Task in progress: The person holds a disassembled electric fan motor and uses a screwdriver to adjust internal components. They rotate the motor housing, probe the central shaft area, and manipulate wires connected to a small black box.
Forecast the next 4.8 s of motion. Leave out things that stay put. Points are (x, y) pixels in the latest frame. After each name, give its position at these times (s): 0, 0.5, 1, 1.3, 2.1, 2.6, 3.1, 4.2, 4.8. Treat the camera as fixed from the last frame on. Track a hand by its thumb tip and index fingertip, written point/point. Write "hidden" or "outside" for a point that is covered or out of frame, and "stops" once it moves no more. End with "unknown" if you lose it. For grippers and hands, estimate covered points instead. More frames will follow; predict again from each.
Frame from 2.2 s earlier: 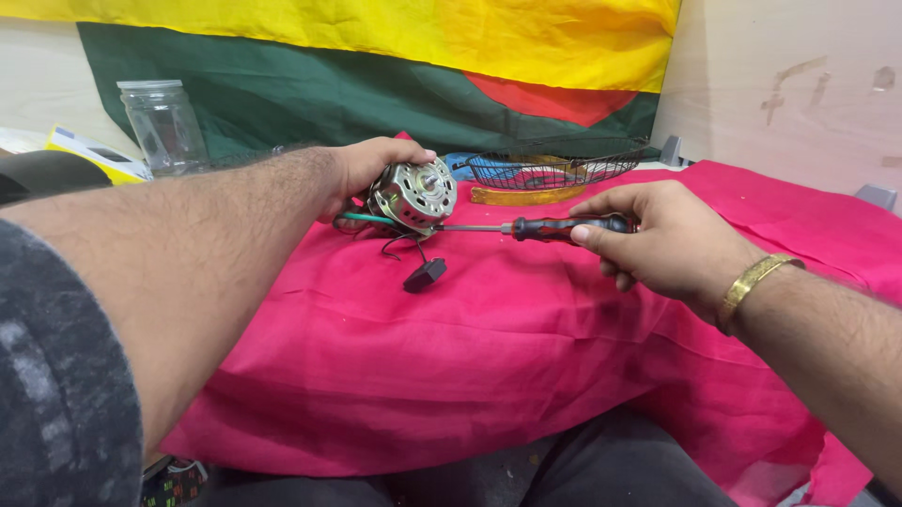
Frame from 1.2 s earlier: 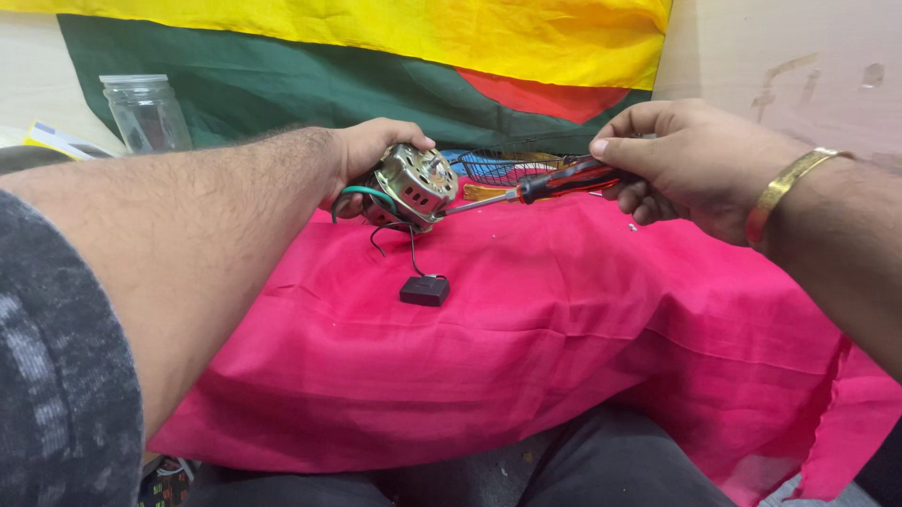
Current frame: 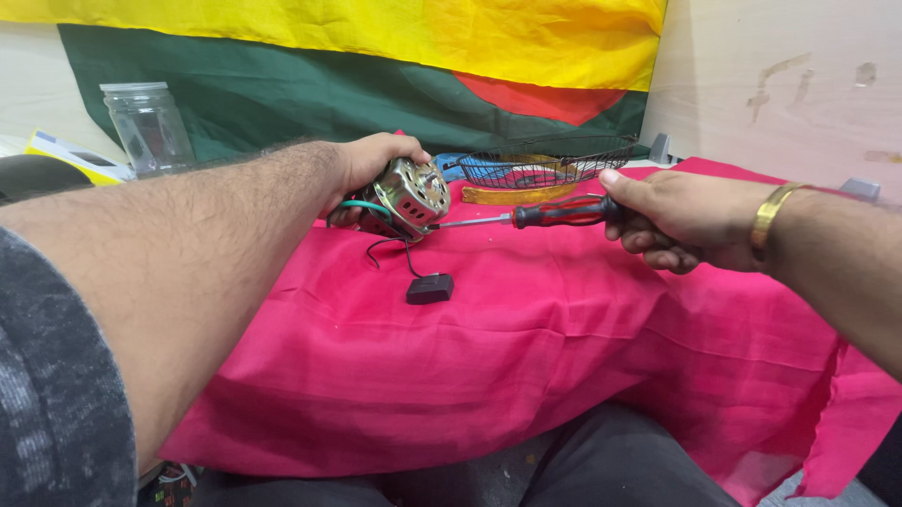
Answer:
red and black screwdriver: (541, 215) (529, 182) (536, 188) (537, 189) (534, 198) (533, 189) (529, 187) (528, 184) (531, 173)
left hand: (426, 158)/(408, 193) (428, 159)/(409, 194) (430, 158)/(412, 192) (430, 157)/(415, 189) (425, 158)/(424, 188) (426, 160)/(418, 190) (426, 158)/(425, 185) stops
right hand: (610, 180)/(623, 232) (587, 149)/(594, 141) (590, 159)/(596, 164) (586, 138)/(604, 178) (588, 169)/(593, 179) (580, 149)/(585, 175) (582, 133)/(600, 182) (584, 135)/(597, 171) (593, 117)/(582, 140)

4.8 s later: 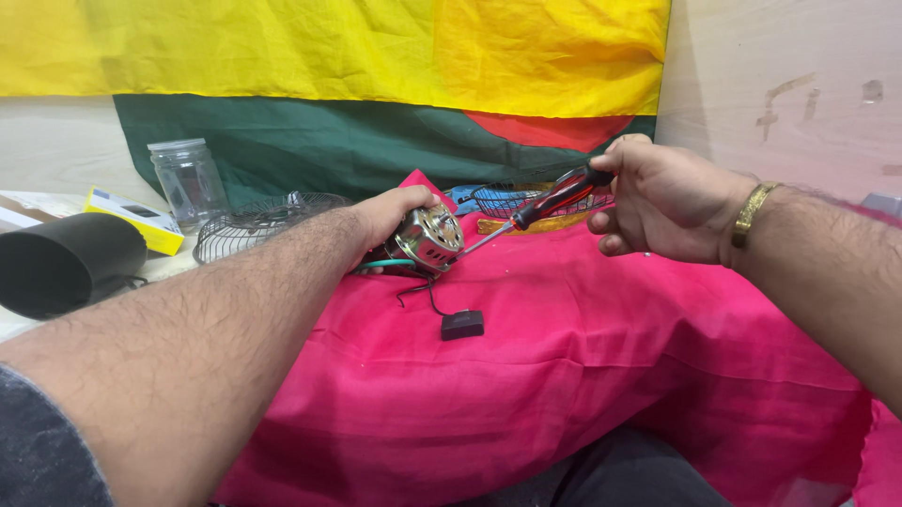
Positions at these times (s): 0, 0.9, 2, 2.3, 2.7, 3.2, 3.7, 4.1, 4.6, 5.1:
metal fan motor with wired black capacitor: (426, 237) (426, 238) (426, 245) (426, 243) (425, 243) (426, 244) (427, 243) (431, 241) (429, 239) (350, 210)
red and black screwdriver: (536, 211) (549, 231) (549, 241) (548, 238) (548, 241) (548, 238) (549, 239) (555, 241) (552, 243) (571, 242)
left hand: (433, 199)/(437, 227) (433, 201)/(438, 224) (432, 204)/(431, 229) (431, 204)/(430, 230) (431, 204)/(426, 232) (431, 204)/(427, 233) (433, 204)/(424, 234) (435, 200)/(423, 231) (435, 199)/(430, 228) (314, 189)/(352, 190)
right hand: (591, 157)/(582, 179) (614, 194)/(613, 230) (605, 194)/(619, 206) (635, 206)/(628, 213) (625, 196)/(610, 209) (632, 213)/(610, 201) (629, 195)/(626, 213) (637, 194)/(614, 209) (627, 210)/(621, 224) (604, 229)/(604, 231)

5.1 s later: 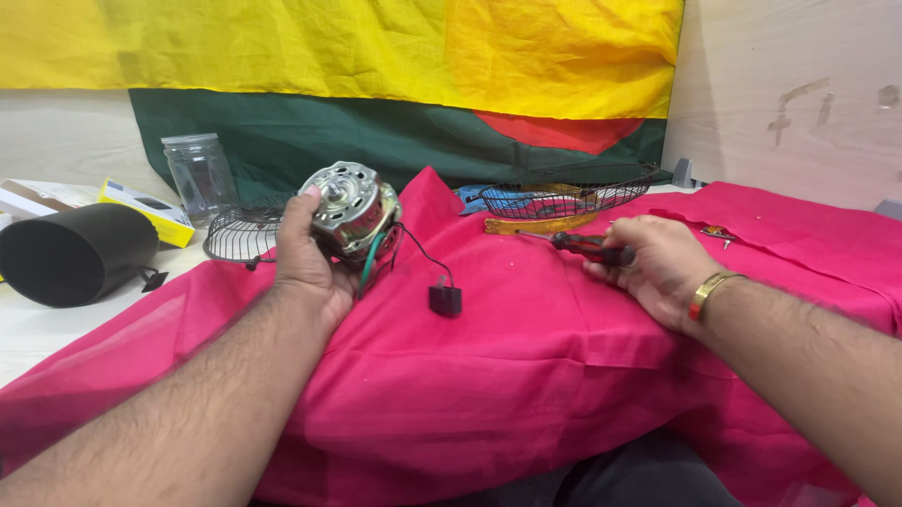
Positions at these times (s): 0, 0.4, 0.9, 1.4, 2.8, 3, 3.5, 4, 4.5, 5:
metal fan motor with wired black capacitor: (351, 208) (343, 214) (359, 217) (361, 218) (364, 217) (360, 216) (299, 213) (369, 220) (394, 222) (393, 225)
red and black screwdriver: (578, 244) (560, 263) stops
small metal nut: hidden hidden (654, 252) (654, 252) (654, 252) (654, 252) (656, 253) (458, 218) (435, 201) (432, 205)
left hand: (314, 186)/(354, 187) (298, 192)/(343, 196) (322, 193)/(365, 199) (325, 191)/(367, 196) (328, 191)/(367, 193) (320, 191)/(368, 199) (252, 217)/(322, 207) (313, 194)/(383, 204) (340, 198)/(403, 202) (341, 201)/(407, 203)
right hand: (612, 232)/(612, 234) (630, 225)/(640, 213) (788, 223)/(806, 221) (778, 240)/(775, 199) (686, 245)/(692, 240) (662, 259)/(673, 252) (661, 255)/(679, 257) (473, 220)/(469, 216) (435, 211)/(435, 206) (431, 216)/(436, 211)

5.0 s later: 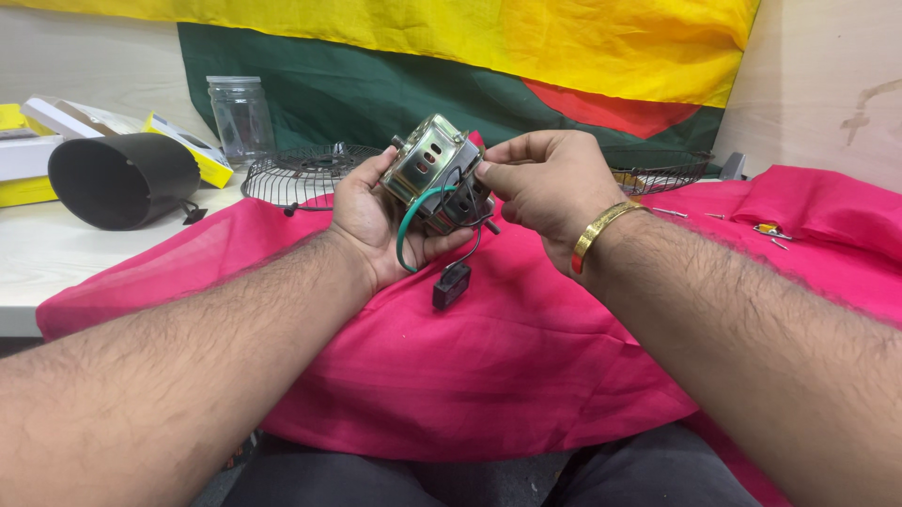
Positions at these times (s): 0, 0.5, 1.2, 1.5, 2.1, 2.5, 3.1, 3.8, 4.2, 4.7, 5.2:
metal fan motor with wired black capacitor: (438, 176) (439, 178) (436, 178) (429, 175) (426, 173) (428, 175) (428, 174) (432, 180) (454, 189) (443, 197) (449, 198)
left hand: (389, 144)/(455, 155) (390, 145)/(454, 159) (389, 148)/(447, 163) (378, 147)/(443, 160) (376, 146)/(441, 159) (379, 145)/(442, 160) (378, 145)/(442, 159) (388, 146)/(456, 158) (415, 155)/(468, 172) (430, 180)/(436, 164) (449, 218)/(457, 180)
right hand: (481, 170)/(486, 166) (484, 150)/(477, 140) (488, 108)/(489, 109) (485, 165)/(489, 161) (474, 164)/(477, 161) (473, 168)/(477, 161) (470, 170)/(474, 161) (469, 140)/(491, 176) (488, 160)/(495, 178) (459, 185)/(486, 209) (483, 200)/(479, 193)

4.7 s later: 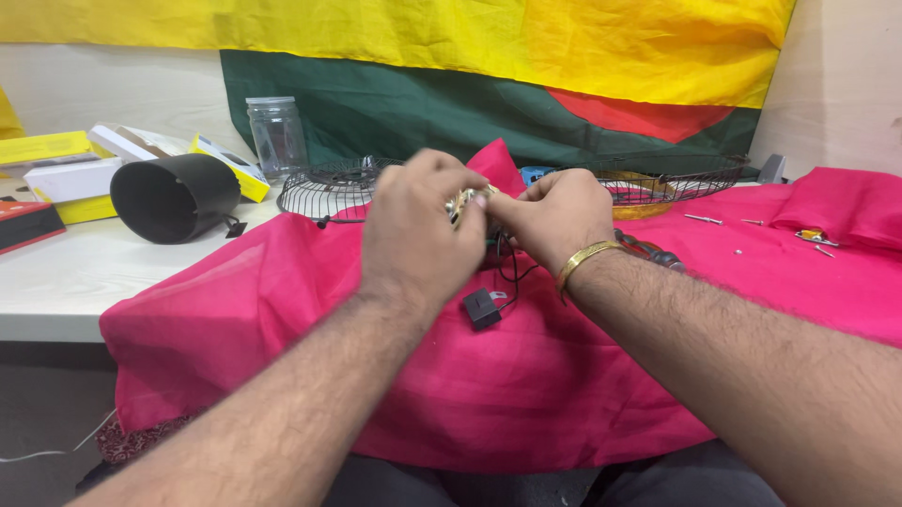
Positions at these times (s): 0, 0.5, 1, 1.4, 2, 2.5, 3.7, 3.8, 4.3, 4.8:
left hand: (460, 199)/(465, 183) (477, 234)/(485, 197) (490, 262)/(493, 194) (486, 256)/(492, 198) (486, 258)/(493, 199) (481, 256)/(495, 202) stops
right hand: (488, 202)/(514, 225) (510, 215)/(506, 208) (512, 216)/(512, 208) (516, 223)/(519, 213) (521, 214)/(524, 208) (518, 215)/(515, 211) (513, 220)/(515, 215) stops

